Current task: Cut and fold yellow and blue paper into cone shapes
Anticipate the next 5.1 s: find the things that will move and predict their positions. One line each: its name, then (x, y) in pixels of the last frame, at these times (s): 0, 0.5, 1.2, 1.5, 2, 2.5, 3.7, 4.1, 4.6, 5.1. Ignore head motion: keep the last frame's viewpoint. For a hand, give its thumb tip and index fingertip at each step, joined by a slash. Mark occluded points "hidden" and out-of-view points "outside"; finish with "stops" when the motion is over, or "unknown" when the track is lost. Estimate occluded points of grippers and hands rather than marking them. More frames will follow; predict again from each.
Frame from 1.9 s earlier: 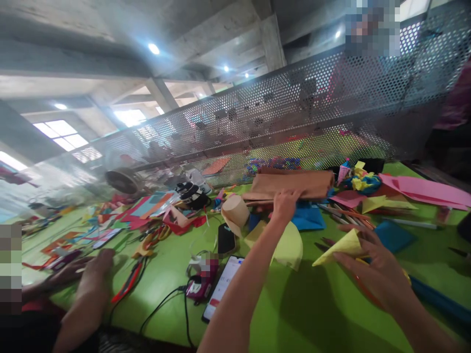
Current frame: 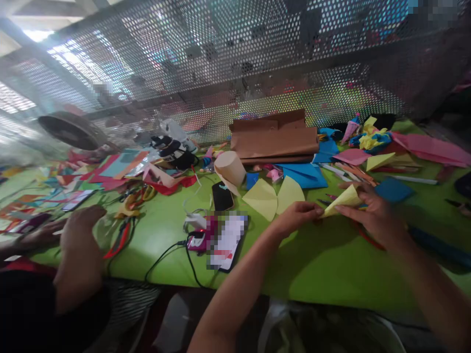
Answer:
yellow paper cone: (344, 200) (343, 201) (321, 183) (313, 185) (309, 185) (310, 184) (308, 189) (304, 189) (308, 188) (310, 189)
left hand: (327, 211)/(323, 221) (330, 218)/(324, 222) (321, 205)/(318, 206) (324, 207)/(316, 207) (325, 208)/(315, 208) (325, 208)/(319, 204) (321, 199)/(317, 201) (316, 197)/(312, 200) (322, 198)/(314, 202) (325, 201)/(317, 203)
right hand: (337, 205)/(337, 199) (335, 206)/(337, 203) (331, 204)/(335, 201) (323, 208)/(326, 209) (324, 208)/(327, 208) (325, 208)/(329, 211) stops

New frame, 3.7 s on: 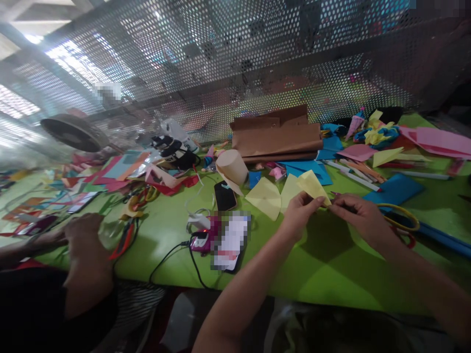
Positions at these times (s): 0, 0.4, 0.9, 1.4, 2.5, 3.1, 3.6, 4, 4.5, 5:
left hand: (327, 197)/(323, 199) (322, 194)/(317, 198) (328, 196)/(319, 200) (332, 199)/(323, 201) (303, 188)/(301, 191) (307, 190)/(305, 193) (306, 189)/(305, 192) (305, 189)/(302, 193) (304, 188)/(300, 192) unknown

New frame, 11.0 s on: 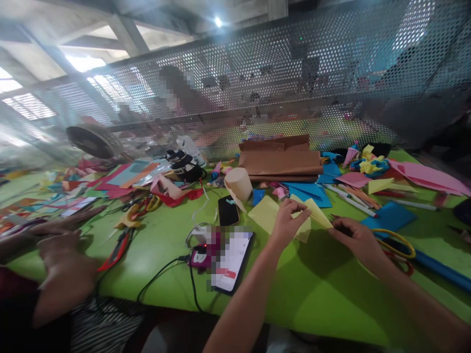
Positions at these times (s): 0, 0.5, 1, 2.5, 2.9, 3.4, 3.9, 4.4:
left hand: (309, 210)/(307, 212) (303, 201)/(300, 194) (303, 205)/(306, 205) (308, 211)/(304, 216) (307, 210)/(304, 216) (304, 208)/(301, 214) (303, 206)/(300, 213) (311, 211)/(308, 215)

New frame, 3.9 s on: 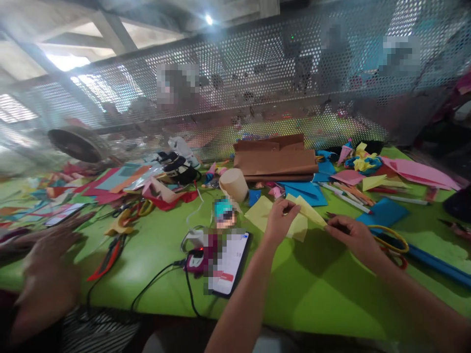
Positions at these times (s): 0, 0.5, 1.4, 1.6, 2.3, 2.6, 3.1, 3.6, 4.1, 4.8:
yellow paper cone: (309, 210) (312, 213) (311, 209) (311, 210) (298, 204) (300, 205) (304, 206) (308, 210) (307, 209) (303, 207)
left hand: (298, 205)/(295, 212) (306, 209)/(303, 213) (303, 208)/(300, 214) (303, 207)/(300, 206) (317, 214)/(318, 210) (319, 217)/(319, 215) (324, 223)/(318, 216) (330, 226)/(321, 222) (327, 222)/(320, 220) (316, 212)/(308, 206)

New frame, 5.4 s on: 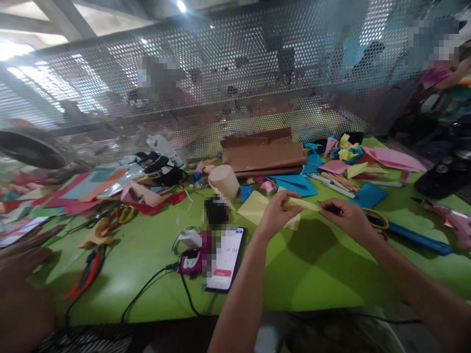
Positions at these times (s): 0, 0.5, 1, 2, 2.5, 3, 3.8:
yellow paper cone: (302, 204) (293, 197) (291, 198) (296, 197) (293, 197) (296, 198) (302, 202)
pink glue gun: (449, 215) (449, 215) (449, 215) hidden hidden (424, 209) (365, 207)
yellow and red handled scissors: (373, 220) (356, 222) (345, 238) stops
long blue strip: (418, 237) (407, 235) (400, 233) (391, 216) (391, 216) (391, 216) hidden
left hand: (303, 207)/(299, 197) (294, 200)/(288, 192) (293, 198)/(285, 193) (297, 200)/(289, 193) (298, 199)/(290, 191) (303, 203)/(298, 193) (309, 208)/(305, 197)
right hand: (319, 211)/(319, 209) (375, 230)/(367, 220) (405, 233)/(401, 220) unknown

